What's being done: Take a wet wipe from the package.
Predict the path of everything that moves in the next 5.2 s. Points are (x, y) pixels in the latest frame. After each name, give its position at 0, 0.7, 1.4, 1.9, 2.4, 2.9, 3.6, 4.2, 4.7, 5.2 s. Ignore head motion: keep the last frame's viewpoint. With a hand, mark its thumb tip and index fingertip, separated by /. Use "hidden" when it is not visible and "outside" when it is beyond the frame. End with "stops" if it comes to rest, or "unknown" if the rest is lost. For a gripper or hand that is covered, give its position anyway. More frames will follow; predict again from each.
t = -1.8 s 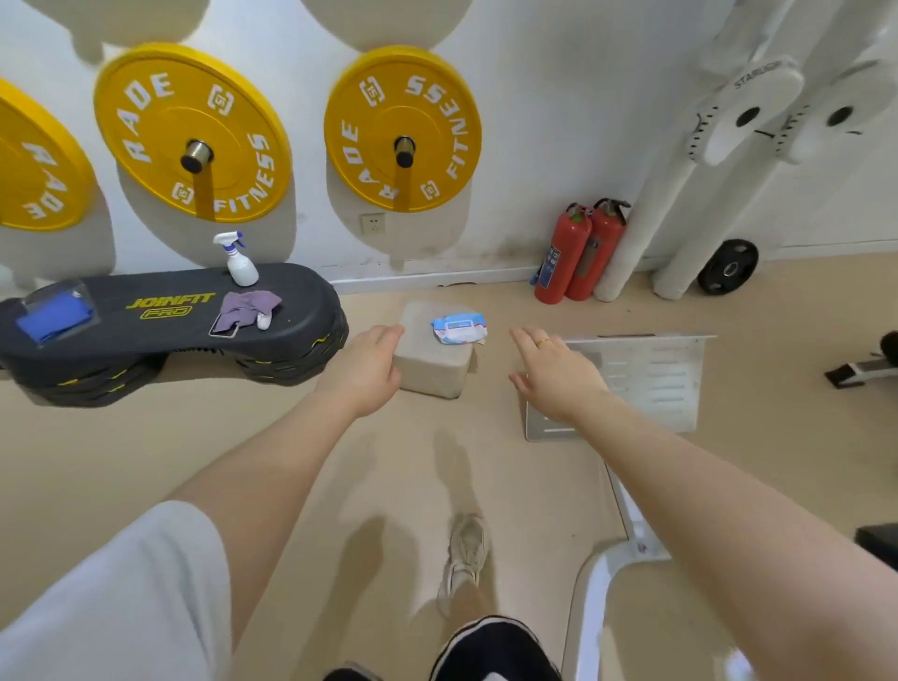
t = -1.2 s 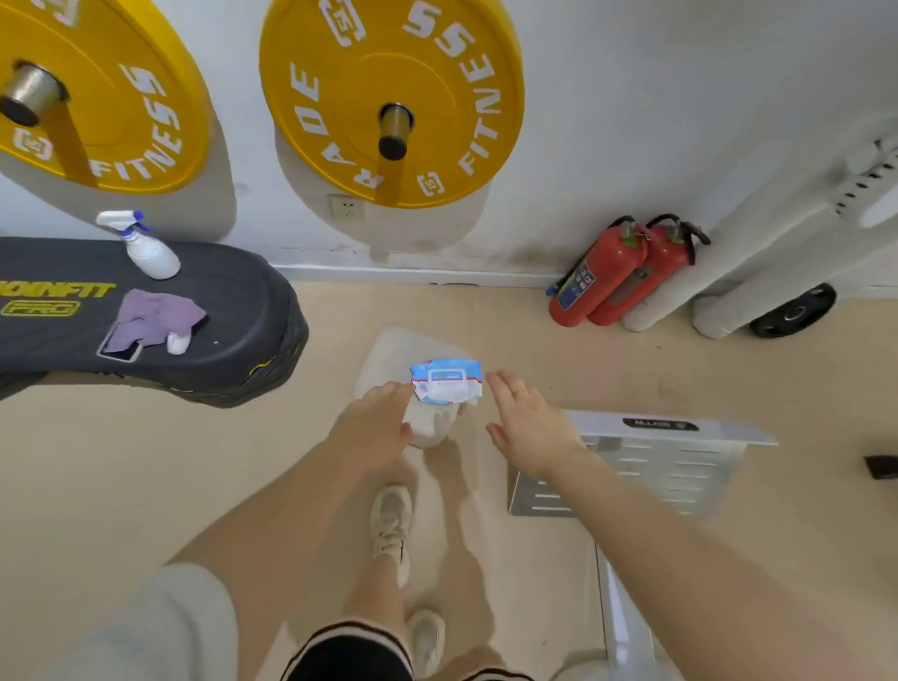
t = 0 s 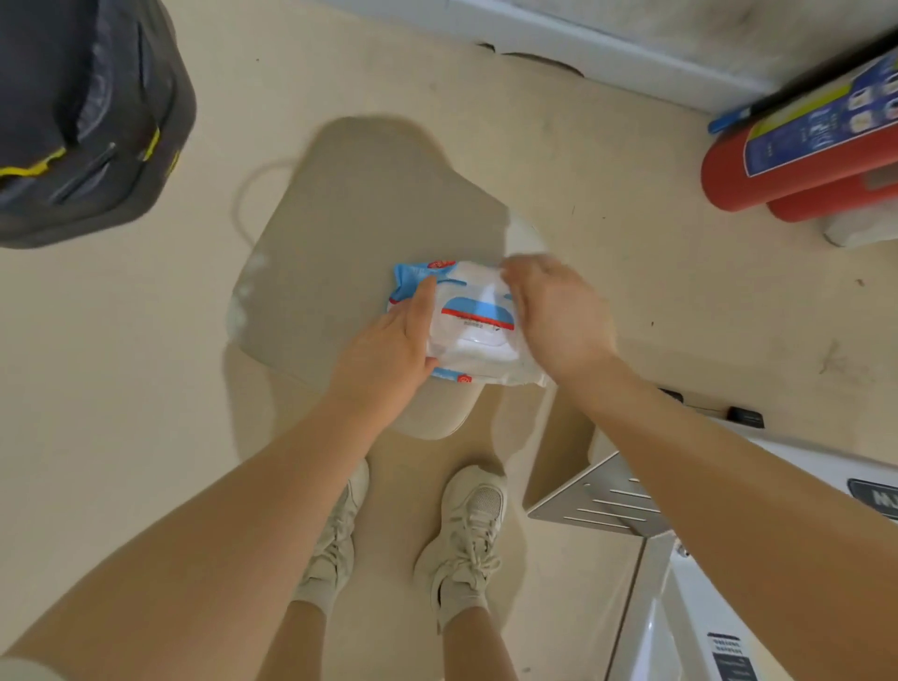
blue and white wet wipe package: (470, 320) (478, 323) (484, 315) (469, 321) (475, 319) (482, 314) (506, 304) (537, 288) (537, 288) (495, 299)
white wet wipe: hidden hidden hidden hidden hidden (509, 319) (602, 337) (551, 332) (538, 347) (586, 348)
left hand: (434, 354)/(428, 275) (455, 343)/(461, 261) (453, 309)/(461, 271) (441, 315)/(462, 288) (441, 332)/(448, 303) (434, 345)/(444, 314) (476, 304)/(472, 275) (527, 314)/(519, 326) (490, 289)/(496, 288) (459, 334)/(478, 309)
right hand: (513, 277)/(508, 263) (505, 347)/(503, 339) (466, 309)/(450, 312) (488, 335)/(484, 334) (514, 325)/(514, 329) (530, 322)/(529, 332) (654, 317)/(642, 318) (613, 300)/(579, 282) (592, 332)/(605, 326) (621, 325)/(644, 335)

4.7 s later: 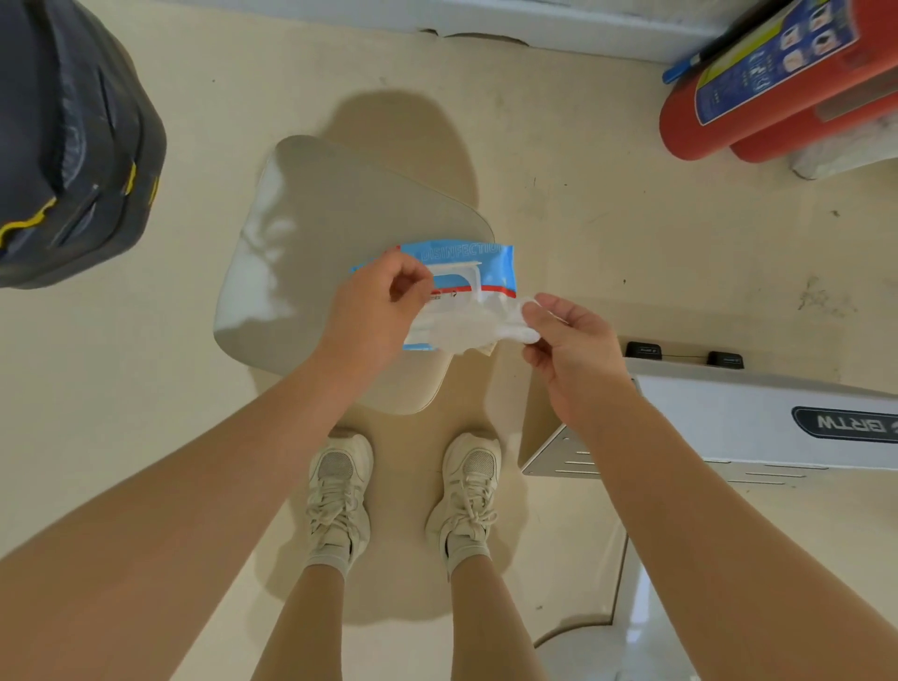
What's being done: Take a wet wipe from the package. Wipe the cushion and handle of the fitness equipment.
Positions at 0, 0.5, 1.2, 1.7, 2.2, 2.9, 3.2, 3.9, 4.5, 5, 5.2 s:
blue and white wet wipe package: (449, 285) (438, 287) (434, 297) stops
white wet wipe: (474, 326) (512, 323) hidden hidden hidden hidden hidden hidden hidden outside outside
left hand: (425, 281)/(430, 279) (416, 321)/(434, 295) unknown
right hand: (521, 307)/(528, 301) (543, 298)/(556, 306) unknown

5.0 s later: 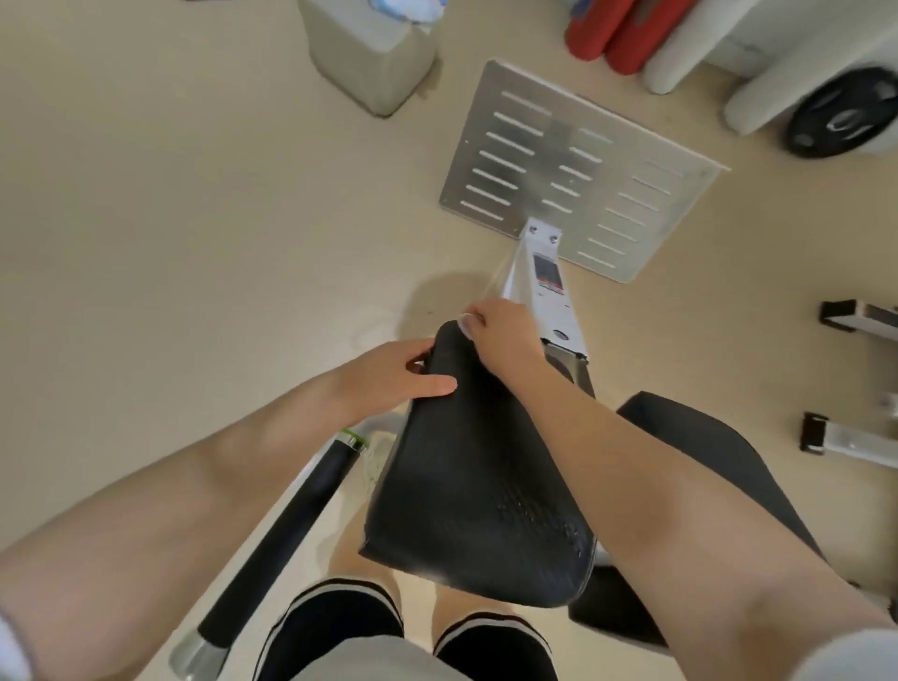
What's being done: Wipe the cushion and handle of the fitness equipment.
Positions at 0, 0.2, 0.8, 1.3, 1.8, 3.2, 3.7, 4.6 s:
white wet wipe: (466, 324) (444, 321) (430, 345) (443, 359) (408, 398) (524, 351) (552, 364) (568, 433)
left hand: (455, 381)/(469, 358) (452, 379)/(456, 355) (462, 396)/(446, 370) (436, 420)/(441, 392) (425, 426)/(434, 413) (509, 437)/(475, 381) (503, 440)/(467, 350) (439, 404)/(462, 423)
right hand: (474, 309)/(467, 321) (432, 330)/(422, 333) (441, 330)/(428, 333) (433, 382)/(413, 376) (413, 402)/(392, 407) (536, 341)/(517, 342) (564, 360)/(545, 360) (569, 447)/(541, 432)

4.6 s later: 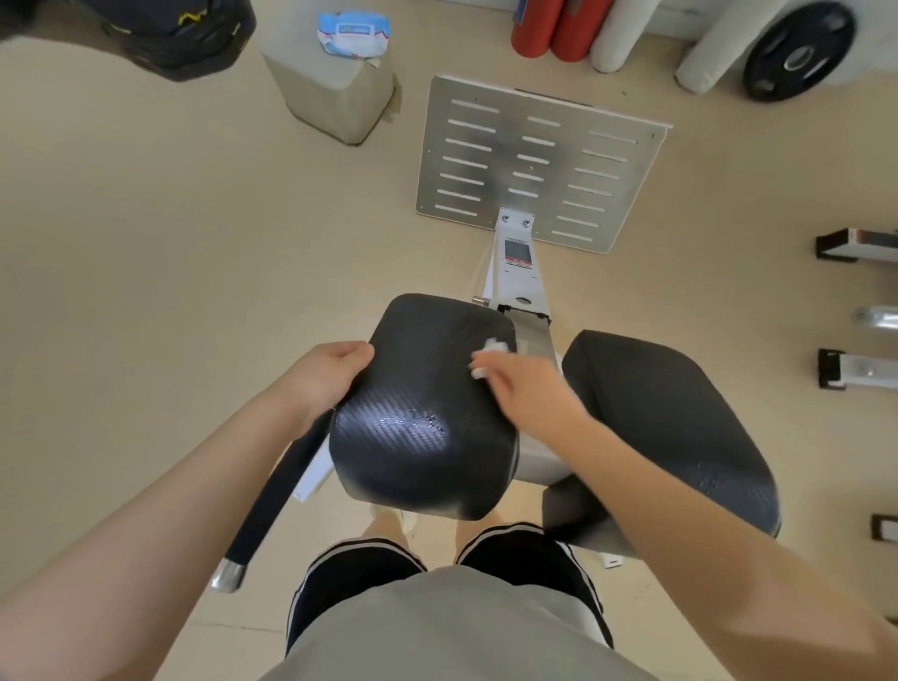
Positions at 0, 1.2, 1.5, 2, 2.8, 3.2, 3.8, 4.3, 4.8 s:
white wet wipe: (488, 357) (478, 380) (359, 377) (385, 403) (516, 432) (506, 438) (450, 423) (472, 446) (476, 467)
left hand: (373, 344)/(395, 358) (329, 355)/(364, 353) (334, 355)/(371, 368) (332, 380)/(374, 382) (316, 414)/(348, 387) (309, 411)/(341, 388) (285, 404)/(342, 403) (296, 415)/(350, 408) (300, 419)/(346, 404)
right hand: (487, 366)/(469, 361) (449, 403)/(454, 375) (336, 428)/(323, 387) (368, 461)/(354, 433) (480, 468)/(517, 416) (501, 455)/(508, 417) (424, 458)/(434, 419) (450, 468)/(462, 426) (450, 501)/(460, 457)

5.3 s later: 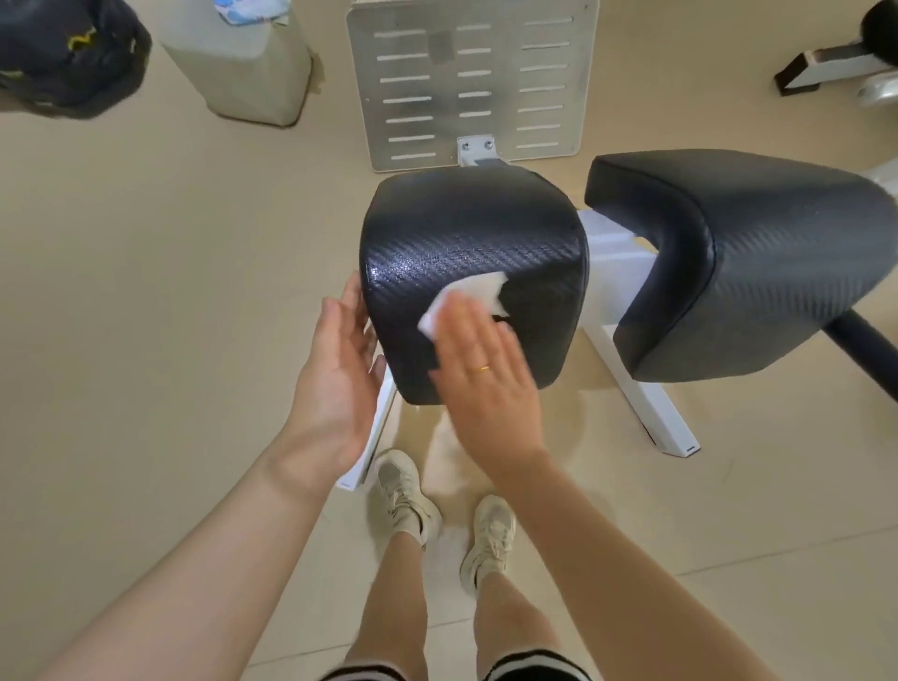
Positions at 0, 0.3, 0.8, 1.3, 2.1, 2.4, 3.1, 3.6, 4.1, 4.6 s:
white wet wipe: (464, 299) (523, 303) (516, 302) (482, 318) (432, 354) (451, 293) (481, 344) (517, 337) (540, 319) (551, 314)
left hand: (333, 296)/(370, 263) (373, 324)/(417, 288) (352, 345)/(384, 298) (376, 372)/(386, 323) (365, 383)/(392, 335) (398, 364)/(374, 320) (400, 364)/(372, 322) (435, 379)/(374, 337) stops
right hand: (444, 359)/(447, 304) (483, 369)/(497, 305) (483, 365)/(494, 307) (470, 367)/(467, 318) (428, 405)/(420, 362) (436, 340)/(437, 284) (478, 387)/(471, 350) (504, 379)/(499, 340) (517, 362)/(521, 317) (543, 332)/(543, 321)

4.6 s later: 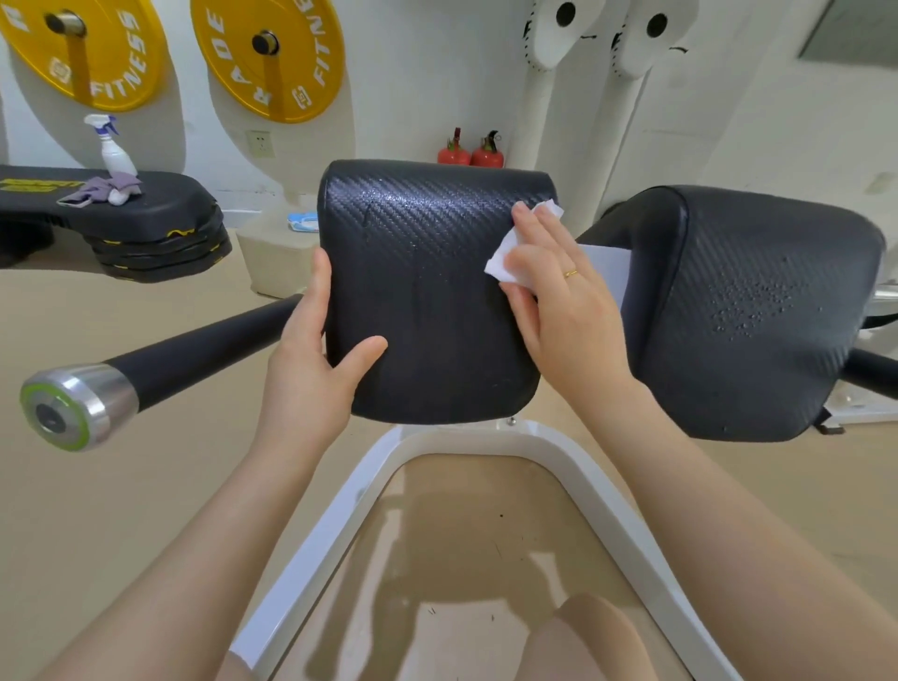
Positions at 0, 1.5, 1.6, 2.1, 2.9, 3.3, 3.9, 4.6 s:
white wet wipe: (522, 241) (386, 384) (466, 376) (485, 330) (333, 316) (256, 231) (322, 207) (354, 215)
left hand: (380, 337)/(316, 236) (321, 358)/(337, 297) (320, 354)/(328, 292) (322, 360)/(329, 289) (219, 260)/(284, 259) (21, 94)/(166, 158) (263, 136)/(326, 154) (344, 148)/(355, 181)
right hand: (514, 264)/(514, 266) (330, 424)/(354, 405) (409, 395)/(433, 394) (492, 345)/(485, 322) (370, 314)/(358, 302) (261, 211)/(253, 217) (349, 189)/(329, 209) (363, 190)/(348, 214)

